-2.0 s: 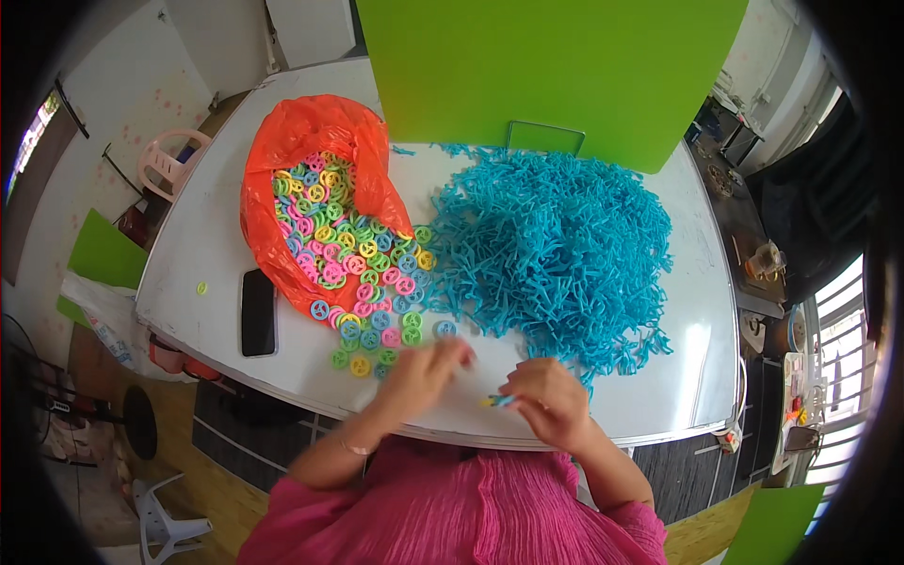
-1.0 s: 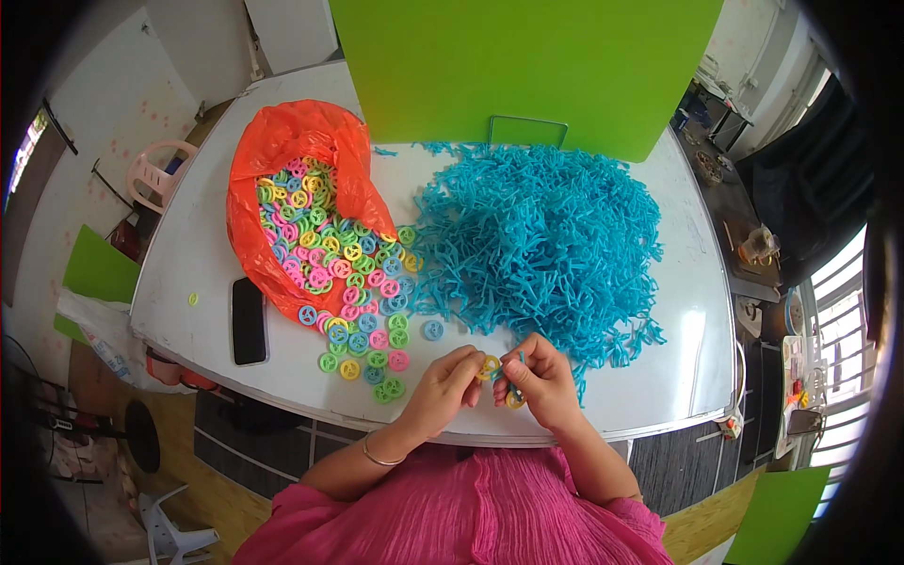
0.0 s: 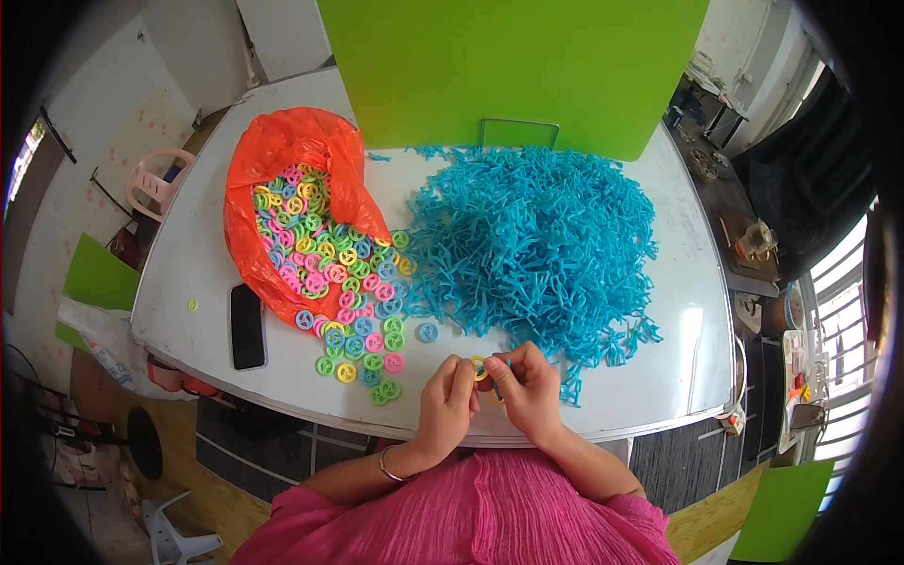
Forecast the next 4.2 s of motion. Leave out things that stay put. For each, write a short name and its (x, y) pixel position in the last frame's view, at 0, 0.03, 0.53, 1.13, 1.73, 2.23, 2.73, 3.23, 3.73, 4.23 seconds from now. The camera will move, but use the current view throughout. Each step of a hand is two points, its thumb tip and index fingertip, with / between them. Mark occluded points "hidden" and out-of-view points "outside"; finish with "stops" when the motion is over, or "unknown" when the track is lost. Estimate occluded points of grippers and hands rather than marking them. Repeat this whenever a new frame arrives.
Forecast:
blue plastic toy frame: (497, 379) (498, 375) (500, 377) (496, 386) (491, 385) (484, 381) (486, 380) (490, 376) (477, 397) (487, 397)
yellow plastic wheel: (500, 398) (496, 397) (504, 403) (494, 408) (488, 399) (485, 396) (483, 393) (475, 401) (467, 410) (486, 417)
left hand: (465, 361)/(475, 383) (466, 361)/(474, 384) (471, 369)/(476, 391) (468, 373)/(473, 390) (469, 374)/(473, 391) (461, 371)/(464, 376) (466, 372)/(464, 381) (468, 370)/(473, 389) (464, 377)/(463, 395) (469, 380)/(470, 397)
right hand: (490, 364)/(496, 366) (489, 366)/(496, 367) (493, 361)/(499, 363) (488, 371)/(490, 372) (486, 379)/(485, 374) (483, 388)/(481, 386) (482, 385)/(486, 377) (483, 379)/(482, 366) (484, 392)/(483, 383) (486, 381)/(488, 378)

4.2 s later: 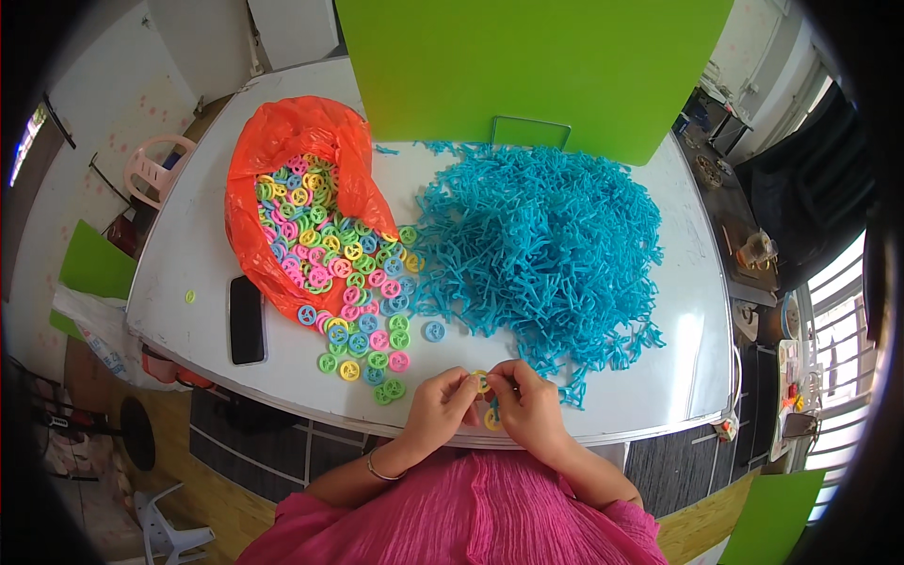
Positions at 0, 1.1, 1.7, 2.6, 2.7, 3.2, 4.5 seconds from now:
blue plastic toy frame: (493, 398) (578, 442) hidden hidden hidden hidden hidden
yellow plastic wheel: (492, 418) (558, 445) hidden hidden hidden hidden hidden
yellow plastic wheel: (480, 383) (561, 443) hidden hidden hidden hidden hidden
green plastic wheel: (398, 339) (398, 339) (396, 335) (488, 347) (487, 347) (489, 352) (480, 346)
blue plastic toy frame: hidden (535, 375) (533, 376) (520, 362) (511, 363) (505, 370) (435, 400)
left hand: (475, 381)/(476, 397) (419, 365)/(417, 353) (398, 341)/(385, 331) (477, 342)/(480, 350) (475, 342)/(480, 351) (480, 346)/(484, 357) (476, 349)/(476, 360)
right hand: (492, 382)/(494, 379) (572, 453)/(570, 435) (548, 408)/(538, 390) (527, 351)/(519, 333) (516, 357)/(508, 338) (508, 369)/(511, 361) (486, 402)/(498, 347)

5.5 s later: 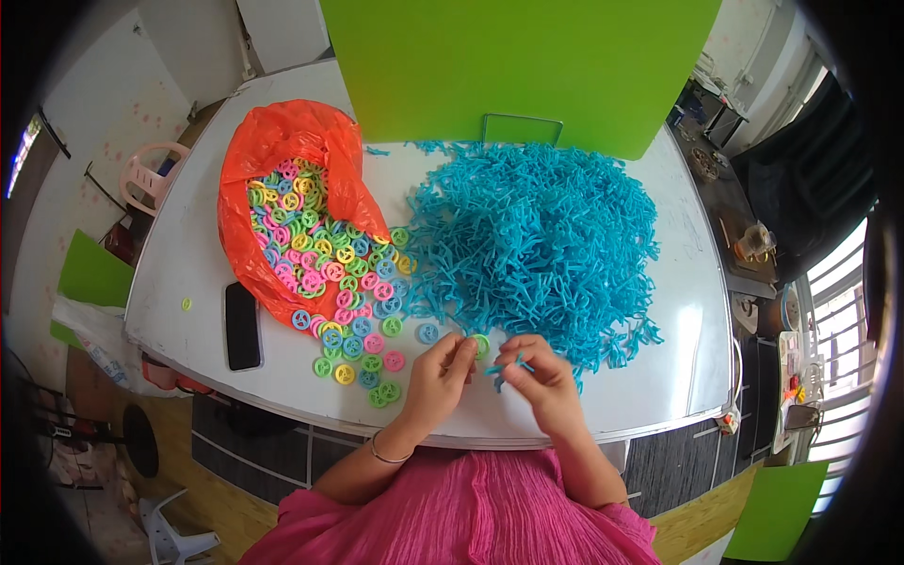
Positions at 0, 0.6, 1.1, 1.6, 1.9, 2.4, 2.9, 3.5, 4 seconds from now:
green plastic wheel: (479, 346) (482, 357) (486, 369) (482, 367) (488, 358) (469, 359) (498, 391) (476, 389) (475, 388)
blue plastic toy frame: (503, 371) (504, 372) (505, 366) (503, 371) (508, 369) (495, 369) (505, 371) (484, 368) (485, 369)
green plastic wheel: (391, 326) (391, 326) (391, 326) (391, 326) (391, 326) (391, 326) (393, 326) (469, 360) (466, 361)
left hand: (474, 343)/(472, 357) (470, 346)/(479, 367) (475, 360)/(490, 376) (472, 362)/(488, 381) (470, 361)/(482, 382) (466, 358)/(473, 360) (391, 333)/(378, 318) (456, 350)/(461, 361) (454, 354)/(459, 363)
right hand: (492, 380)/(497, 364) (505, 365)/(502, 361) (499, 367)/(500, 360) (502, 367)/(504, 360) (512, 354)/(509, 358) (501, 382)/(504, 348) (502, 374)/(500, 370) (479, 378)/(482, 370) (480, 378)/(482, 366)

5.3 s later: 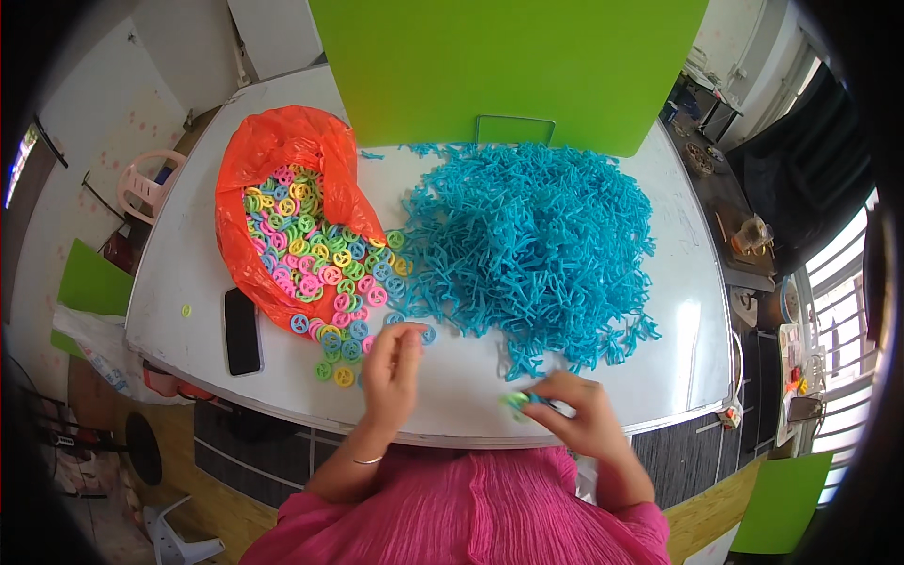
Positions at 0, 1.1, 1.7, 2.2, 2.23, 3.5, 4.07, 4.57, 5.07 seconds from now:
green plastic wheel: hidden (469, 358) (477, 347) (485, 364) (486, 365) (488, 373) (469, 362) (509, 363) (498, 383)
blue plastic toy frame: hidden (522, 360) (517, 377) (503, 389) (503, 391) (507, 374) (498, 367) (535, 365) (512, 361)
green plastic wheel: (376, 396) (376, 396) (376, 396) (376, 396) (376, 396) (376, 396) (376, 396) (361, 393) (412, 346)
left hand: (409, 336)/(421, 332) (460, 356)/(462, 363) (468, 345)/(477, 355) (474, 352)/(487, 368) (474, 351)/(487, 367) (474, 360)/(484, 384) (477, 373)/(480, 369) (385, 398)/(368, 378) (420, 354)/(413, 356)
right hand: (529, 413)/(529, 396) (530, 369)/(529, 356) (513, 364)/(512, 351) (496, 379)/(497, 359) (494, 381)/(496, 358) (497, 367)/(504, 362) (519, 368)/(515, 344) (526, 373)/(524, 363) (517, 353)/(500, 353)

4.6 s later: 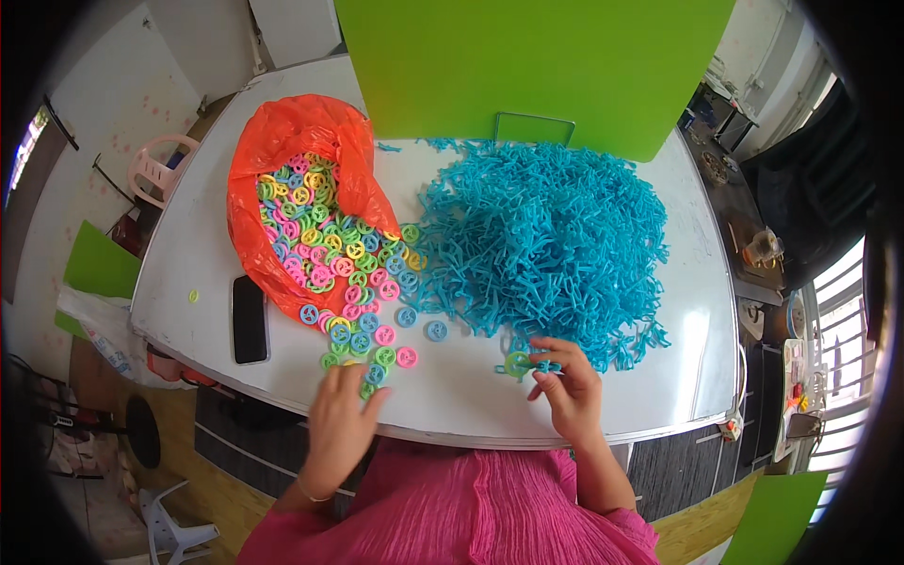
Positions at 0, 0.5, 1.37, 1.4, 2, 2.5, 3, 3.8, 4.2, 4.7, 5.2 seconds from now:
green plastic wheel: (517, 364) (505, 384) (484, 389) (484, 389) (498, 377) hidden hidden hidden hidden hidden hidden
blue plastic toy frame: (542, 367) (519, 362) (499, 371) (499, 371) (511, 375) hidden hidden hidden hidden hidden hidden
green plastic wheel: (367, 391) (422, 341) (486, 364) (486, 363) (492, 373) hidden hidden hidden hidden hidden hidden
light blue plastic wheel: (376, 374) (376, 374) (376, 374) (376, 374) (376, 374) (376, 374) (424, 376) (502, 374) (498, 374) (492, 378) (489, 382)
blue plastic toy frame: hidden hidden hidden hidden hidden hidden (517, 362) (525, 391) (538, 365) (512, 388) (510, 380)
left hand: (389, 395)/(373, 375) (427, 352)/(420, 354) (476, 352)/(472, 366) (476, 353)/(472, 367) (445, 343)/(464, 345) (427, 360)/(423, 347) (428, 360)/(425, 352) (489, 376)/(493, 372) (490, 378)/(497, 380) (479, 367)/(487, 383) (479, 373)/(487, 392)
right hand: (533, 374)/(531, 364) (525, 354)/(508, 354) (488, 380)/(490, 369) (489, 379)/(491, 367) (503, 383)/(507, 356) (607, 481)/(612, 450) (540, 374)/(515, 360) (514, 397)/(511, 375) (538, 368)/(525, 356) (505, 384)/(505, 376) (501, 381)/(508, 374)

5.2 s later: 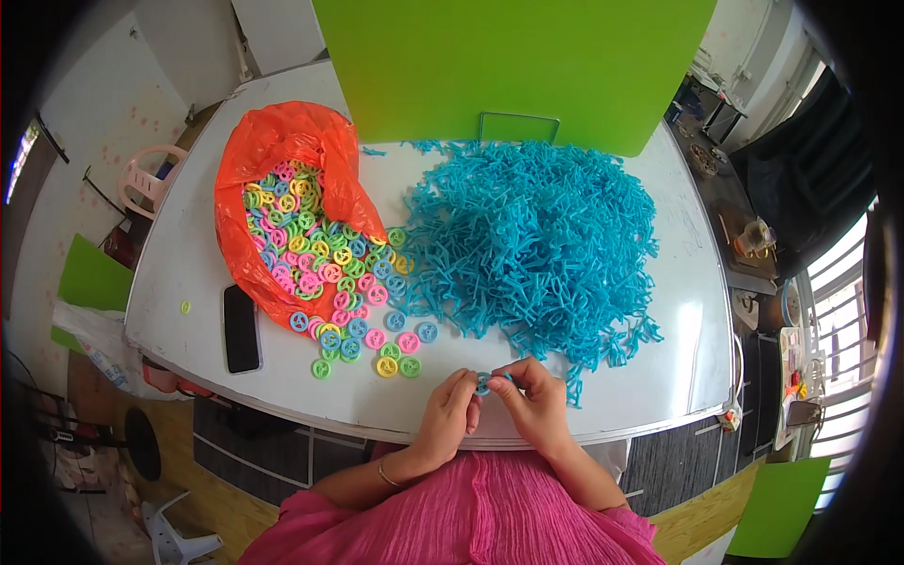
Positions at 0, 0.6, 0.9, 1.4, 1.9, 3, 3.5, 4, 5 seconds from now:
light blue plastic wheel: (480, 383) (481, 380) (494, 367) (476, 370) (483, 380) (479, 395) (475, 397) hidden hidden
blue plastic toy frame: (501, 380) (505, 377) (513, 378) (501, 378) (488, 407) (496, 374) (492, 376) (488, 380) (507, 380)
light blue plastic wheel: (427, 332) (427, 332) (427, 332) (427, 332) (427, 332) (481, 367) (477, 367) (476, 372) (488, 379)
left hand: (470, 374)/(479, 393) (472, 378)/(484, 395) (473, 374)/(481, 392) (479, 385)/(478, 376) (475, 386)/(479, 386) (465, 357)/(475, 356) (465, 358)/(478, 358) (462, 359)/(477, 361) (451, 347)/(475, 345)
right hand: (493, 381)/(499, 374) (497, 376)/(503, 376) (510, 367)/(511, 370) (520, 376)/(521, 360) (505, 418)/(492, 403) (489, 380)/(486, 374) (483, 384)/(480, 381) (483, 384)/(484, 370) (515, 386)/(508, 369)

